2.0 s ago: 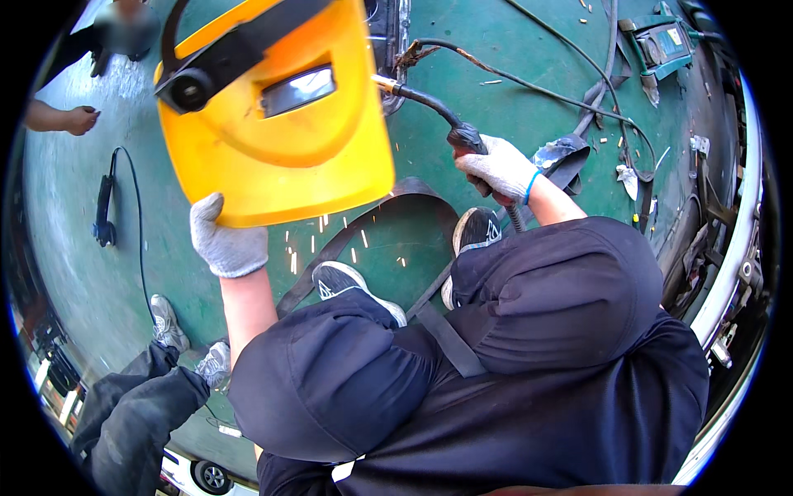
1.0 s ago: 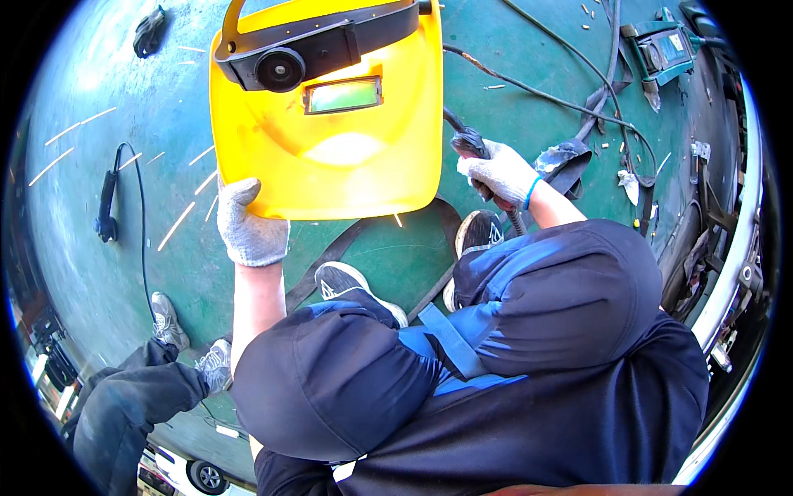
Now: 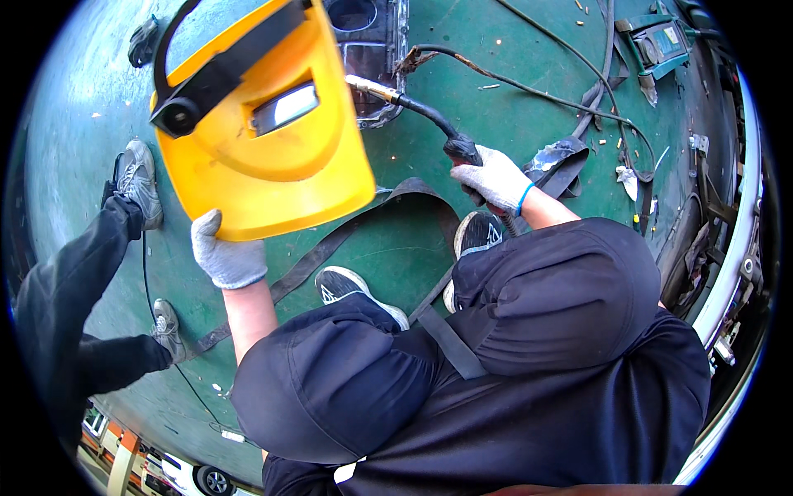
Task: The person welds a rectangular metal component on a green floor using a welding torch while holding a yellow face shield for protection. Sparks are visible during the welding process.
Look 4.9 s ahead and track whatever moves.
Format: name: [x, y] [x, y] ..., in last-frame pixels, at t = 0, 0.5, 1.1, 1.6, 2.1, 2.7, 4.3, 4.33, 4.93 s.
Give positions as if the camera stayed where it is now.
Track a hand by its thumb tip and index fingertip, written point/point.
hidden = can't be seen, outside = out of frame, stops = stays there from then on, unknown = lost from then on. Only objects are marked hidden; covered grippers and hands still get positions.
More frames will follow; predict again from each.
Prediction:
yellow welding face shield: [263, 126] [308, 109] [221, 141] [240, 132] [315, 107] [258, 113] [222, 131] [219, 131] [287, 111]
left hand: [209, 218]/[213, 177] [238, 201]/[244, 163] [189, 231]/[189, 194] [198, 225]/[201, 186] [243, 197]/[238, 150] [205, 213]/[210, 172] [188, 228]/[191, 188] [187, 228]/[190, 189] [221, 211]/[228, 170]

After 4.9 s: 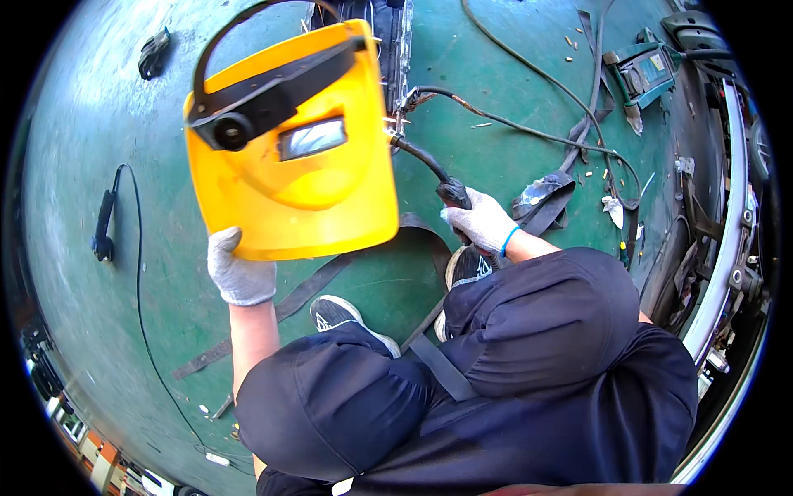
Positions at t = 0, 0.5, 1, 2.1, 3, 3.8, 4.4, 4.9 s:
yellow welding face shield: [294, 144] [286, 150] [220, 168] [266, 156] [212, 194] [300, 136] [123, 124] [300, 128]
black welding torch: [452, 192] [451, 193] [455, 190] [455, 187] [429, 166] [438, 174] [430, 167] [429, 167]
left hand: [226, 235]/[233, 195] [224, 237]/[232, 196] [188, 257]/[190, 220] [211, 247]/[218, 205] [187, 278]/[190, 242] [228, 218]/[228, 172] [118, 218]/[121, 190] [213, 189]/[204, 151]
right hand: [444, 213]/[449, 209] [444, 213]/[449, 213] [445, 214]/[450, 212] [445, 209]/[448, 206] [421, 189]/[428, 188] stops

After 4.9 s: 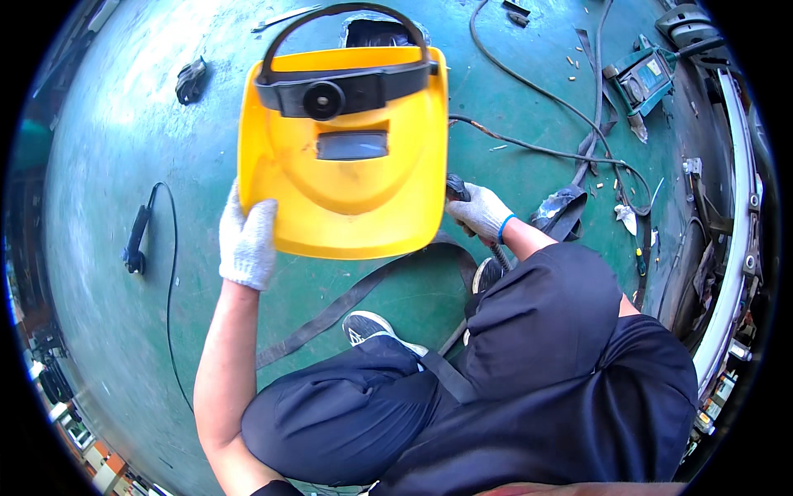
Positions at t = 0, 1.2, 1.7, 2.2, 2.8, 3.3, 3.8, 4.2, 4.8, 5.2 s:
yellow welding face shield: [344, 151] [245, 139] [354, 148] [279, 138] [258, 135] [342, 151] [266, 139] [267, 138] [347, 146] [257, 134]
left hand: [267, 200]/[257, 168] [215, 214]/[205, 196] [284, 206]/[272, 174] [237, 204]/[226, 186] [227, 209]/[215, 193] [276, 211]/[266, 183] [235, 211]/[224, 195] [237, 210]/[225, 193] [283, 209]/[270, 177] [232, 208]/[220, 192]

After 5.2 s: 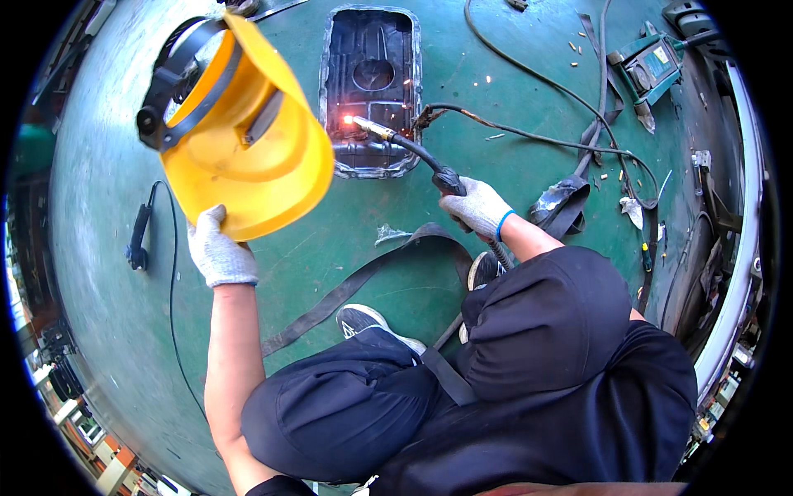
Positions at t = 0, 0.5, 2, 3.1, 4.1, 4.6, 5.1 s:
yellow welding face shield: [240, 133] [283, 138] [296, 134] [244, 132] [320, 137] [224, 136] [268, 136]
left hand: [218, 207]/[207, 192] [241, 207]/[227, 185] [245, 206]/[233, 181] [221, 207]/[209, 191] [260, 208]/[244, 176] [206, 211]/[194, 197] [232, 211]/[216, 187]

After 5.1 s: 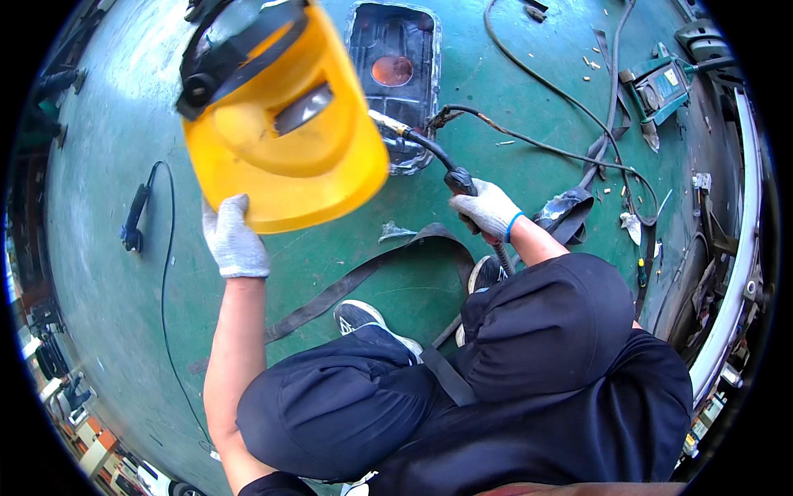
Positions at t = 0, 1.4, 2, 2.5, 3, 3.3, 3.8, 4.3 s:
yellow welding face shield: [283, 122] [307, 125] [327, 132] [252, 126] [293, 126] [356, 141] [266, 124] [258, 127]
left hand: [239, 195]/[224, 170] [248, 198]/[229, 171] [259, 198]/[246, 167] [218, 200]/[203, 183] [241, 201]/[222, 173] [275, 201]/[257, 165] [223, 199]/[209, 178] [221, 201]/[208, 182]

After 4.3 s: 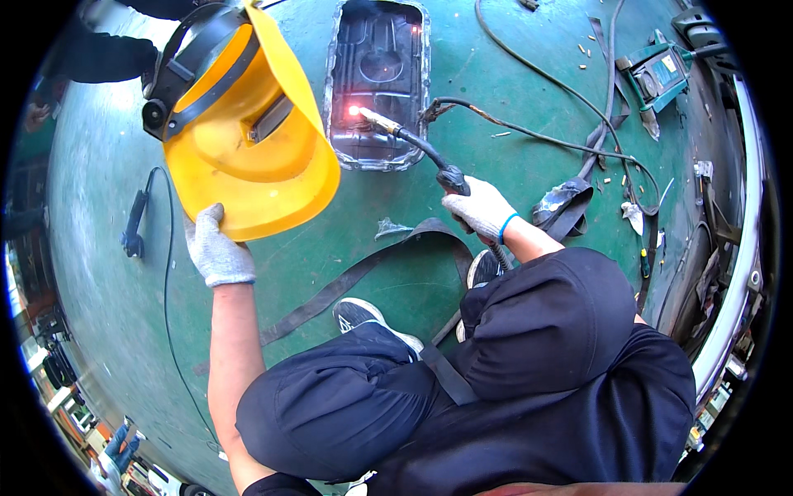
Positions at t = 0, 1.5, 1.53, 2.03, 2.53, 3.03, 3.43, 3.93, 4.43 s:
yellow welding face shield: [248, 130] [254, 128] [262, 128] [351, 136] [246, 121] [250, 123] [302, 127] [340, 130] [239, 120]
left hand: [215, 205]/[202, 187] [212, 201]/[195, 179] [217, 200]/[200, 177] [266, 188]/[244, 153] [203, 194]/[184, 175] [210, 196]/[192, 176] [234, 193]/[213, 165] [255, 189]/[232, 153] [203, 196]/[184, 178]

